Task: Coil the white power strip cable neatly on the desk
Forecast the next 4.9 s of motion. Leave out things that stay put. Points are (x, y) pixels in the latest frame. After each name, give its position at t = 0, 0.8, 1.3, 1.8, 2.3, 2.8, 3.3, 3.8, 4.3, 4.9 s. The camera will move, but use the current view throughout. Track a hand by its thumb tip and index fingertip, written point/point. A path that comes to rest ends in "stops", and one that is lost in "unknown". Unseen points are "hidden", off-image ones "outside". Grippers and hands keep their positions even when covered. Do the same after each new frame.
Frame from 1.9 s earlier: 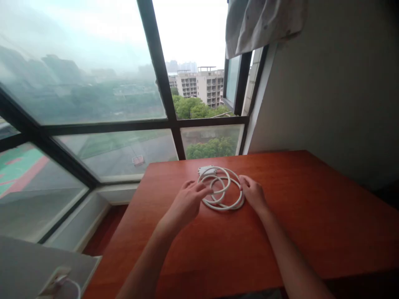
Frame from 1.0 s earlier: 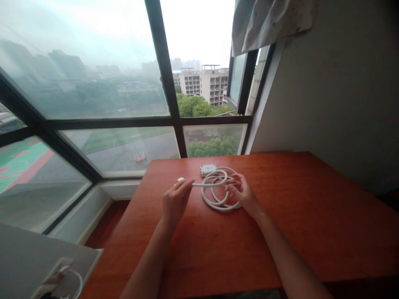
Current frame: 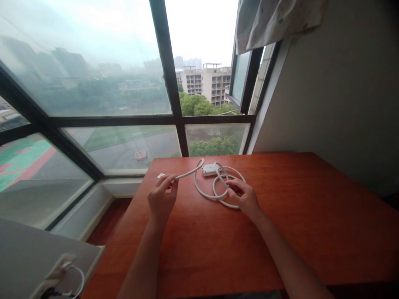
white power strip with cable: (216, 184) (217, 185) (217, 183) (220, 183) (221, 185) (218, 183) (220, 185) (217, 190) (223, 193) (224, 189)
left hand: (178, 180)/(178, 177) (190, 188)/(192, 184) (173, 178)/(173, 176) (194, 189)/(195, 186) (204, 194)/(206, 190) (193, 187)/(194, 184) (210, 195)/(207, 194) (193, 187)/(194, 178) (202, 195)/(205, 185) (199, 197)/(200, 192)
right hand: (229, 190)/(225, 185) (228, 190)/(224, 185) (221, 204)/(216, 202) (219, 206)/(214, 204) (217, 207)/(213, 205) (236, 186)/(232, 180) (219, 199)/(214, 193) (228, 195)/(225, 194) (243, 178)/(242, 178) (269, 151)/(267, 159)

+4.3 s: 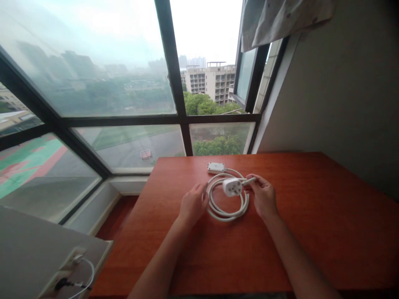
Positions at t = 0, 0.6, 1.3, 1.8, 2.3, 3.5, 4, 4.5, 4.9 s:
white power strip with cable: (227, 193) (228, 189) (216, 191) (220, 191) (219, 191) (218, 190) (217, 190) (217, 190) (220, 188)
left hand: (206, 194)/(208, 184) (203, 196)/(204, 191) (194, 182)/(207, 187) (200, 187)/(200, 188) (201, 189)/(199, 194) (200, 188)/(201, 184) (190, 195)/(186, 202) (194, 199)/(185, 207) (218, 210)/(219, 215)
right hand: (248, 178)/(246, 177) (274, 151)/(272, 158) (215, 182)/(218, 186) (215, 200)/(212, 194) (221, 179)/(220, 172) (225, 183)/(224, 173) (219, 183)/(219, 178) (219, 182)/(219, 179) (227, 178)/(226, 174)

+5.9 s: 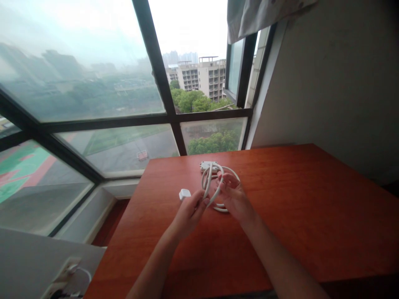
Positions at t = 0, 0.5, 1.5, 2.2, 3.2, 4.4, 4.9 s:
white power strip with cable: (214, 185) (209, 183) (193, 174) (198, 173) (177, 178) (203, 177) (191, 171)
left hand: (209, 202)/(209, 205) (183, 186)/(187, 192) (153, 179)/(160, 181) (175, 182)/(183, 185) (143, 196)/(147, 197) (189, 190)/(195, 199) (159, 187)/(164, 198)
right hand: (221, 186)/(225, 177) (208, 189)/(207, 187) (220, 180)/(216, 176) (206, 185)/(204, 182) (214, 162)/(212, 166) (194, 175)/(201, 168) (214, 153)/(213, 151)

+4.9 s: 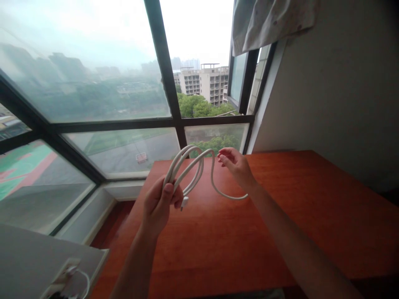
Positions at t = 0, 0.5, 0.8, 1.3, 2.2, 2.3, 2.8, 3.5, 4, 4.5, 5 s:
white power strip with cable: (199, 172) (188, 173) (176, 164) (181, 161) (198, 171) (197, 167) (200, 167) (211, 171) (216, 183) (221, 189) (221, 192)
left hand: (171, 186)/(175, 196) (157, 181)/(163, 186) (140, 181)/(150, 183) (126, 175)/(139, 180) (175, 172)/(178, 174) (177, 172)/(179, 176) (181, 169)/(181, 173) (210, 162)/(211, 170) (201, 165)/(204, 175) (200, 167)/(205, 175) (206, 175)/(203, 178)
right hand: (221, 156)/(218, 154) (218, 187)/(214, 186) (217, 174)/(215, 174) (236, 127)/(236, 125) (239, 137)/(241, 136) (241, 120)/(244, 127) (239, 133)/(237, 132) (211, 163)/(211, 164) (230, 170)/(222, 157) (221, 172)/(222, 173) (224, 175)/(225, 179)

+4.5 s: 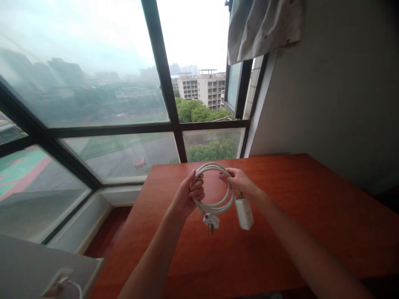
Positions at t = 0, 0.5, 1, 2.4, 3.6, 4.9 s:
white power strip with cable: (218, 193) (218, 196) (220, 198) (225, 201) (221, 199) (237, 193)
left hand: (197, 172)/(203, 179) (204, 179)/(201, 182) (205, 183)/(203, 178) (206, 192)/(209, 179) (256, 220)/(244, 202) (223, 201)/(230, 201)
right hand: (219, 176)/(219, 177) (221, 179)/(222, 183) (226, 185)/(224, 184) (218, 180)/(219, 181) (216, 182)/(217, 179) (239, 183)/(240, 177)

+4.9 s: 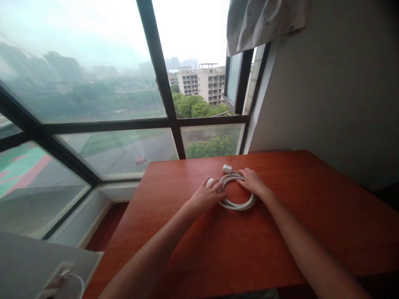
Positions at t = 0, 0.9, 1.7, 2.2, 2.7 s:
white power strip with cable: (235, 189) (236, 193) (242, 193) (242, 194) (244, 189)
left hand: (220, 198)/(228, 197) (221, 192)/(211, 181) (232, 192)/(231, 174) (229, 199)/(221, 196) (231, 192)/(228, 190)
right hand: (237, 180)/(238, 173) (250, 186)/(251, 184) (249, 186)/(251, 184) (251, 186)/(252, 184) (256, 182)/(257, 183)

